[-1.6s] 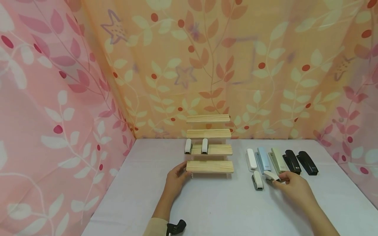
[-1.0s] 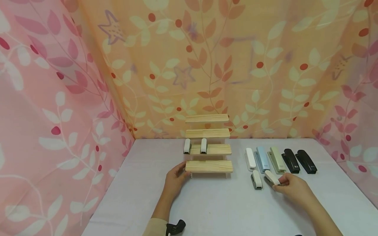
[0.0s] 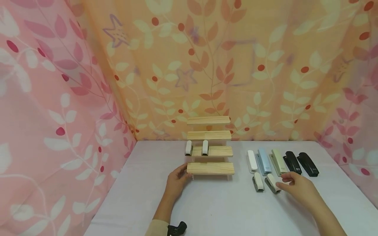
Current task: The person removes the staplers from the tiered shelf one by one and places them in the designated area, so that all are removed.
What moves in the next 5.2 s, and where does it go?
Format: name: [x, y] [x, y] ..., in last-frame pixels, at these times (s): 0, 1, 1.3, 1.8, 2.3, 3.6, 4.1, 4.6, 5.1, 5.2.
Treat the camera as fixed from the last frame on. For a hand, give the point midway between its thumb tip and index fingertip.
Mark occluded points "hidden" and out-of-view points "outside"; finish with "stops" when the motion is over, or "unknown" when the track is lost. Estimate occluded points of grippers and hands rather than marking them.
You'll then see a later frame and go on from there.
small white stapler: [205, 148] [205, 148] [205, 148] [205, 148] [205, 147] [211, 148] [227, 147] [249, 151] [274, 158] [277, 160]
right hand: [278, 181] [218, 157] [211, 154] [205, 153] [202, 153] [214, 153] [230, 153] [256, 158] [280, 166] [283, 167]

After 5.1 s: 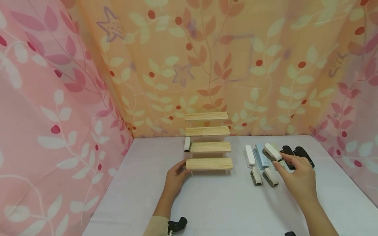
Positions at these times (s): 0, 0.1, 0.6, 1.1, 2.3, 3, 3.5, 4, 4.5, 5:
small white stapler: [272, 153] [275, 154] [286, 161] [289, 168] [287, 176] stops
right hand: [278, 160] [281, 162] [292, 170] [294, 175] [292, 182] [290, 185] [290, 184] [290, 171] [258, 154] [222, 149]

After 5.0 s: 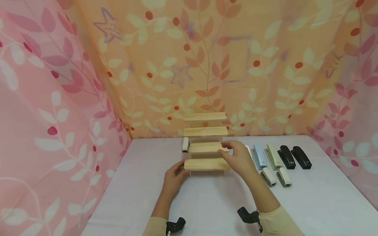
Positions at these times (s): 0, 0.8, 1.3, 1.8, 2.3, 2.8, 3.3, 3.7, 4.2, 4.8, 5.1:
small white stapler: [185, 145] [185, 145] [185, 145] [186, 144] [190, 144] [193, 146] [203, 145] [214, 144] [238, 146] [278, 149] [289, 155]
right hand: [220, 149] [189, 148] [183, 151] [184, 150] [190, 149] [195, 151] [206, 150] [219, 148] [244, 151] [285, 156] [297, 163]

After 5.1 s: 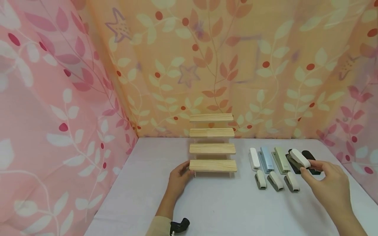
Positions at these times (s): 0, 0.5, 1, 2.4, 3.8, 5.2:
small white stapler: [298, 159] [312, 168] [314, 177] [310, 182] stops
right hand: [306, 167] [320, 176] [322, 184] [317, 190] stops

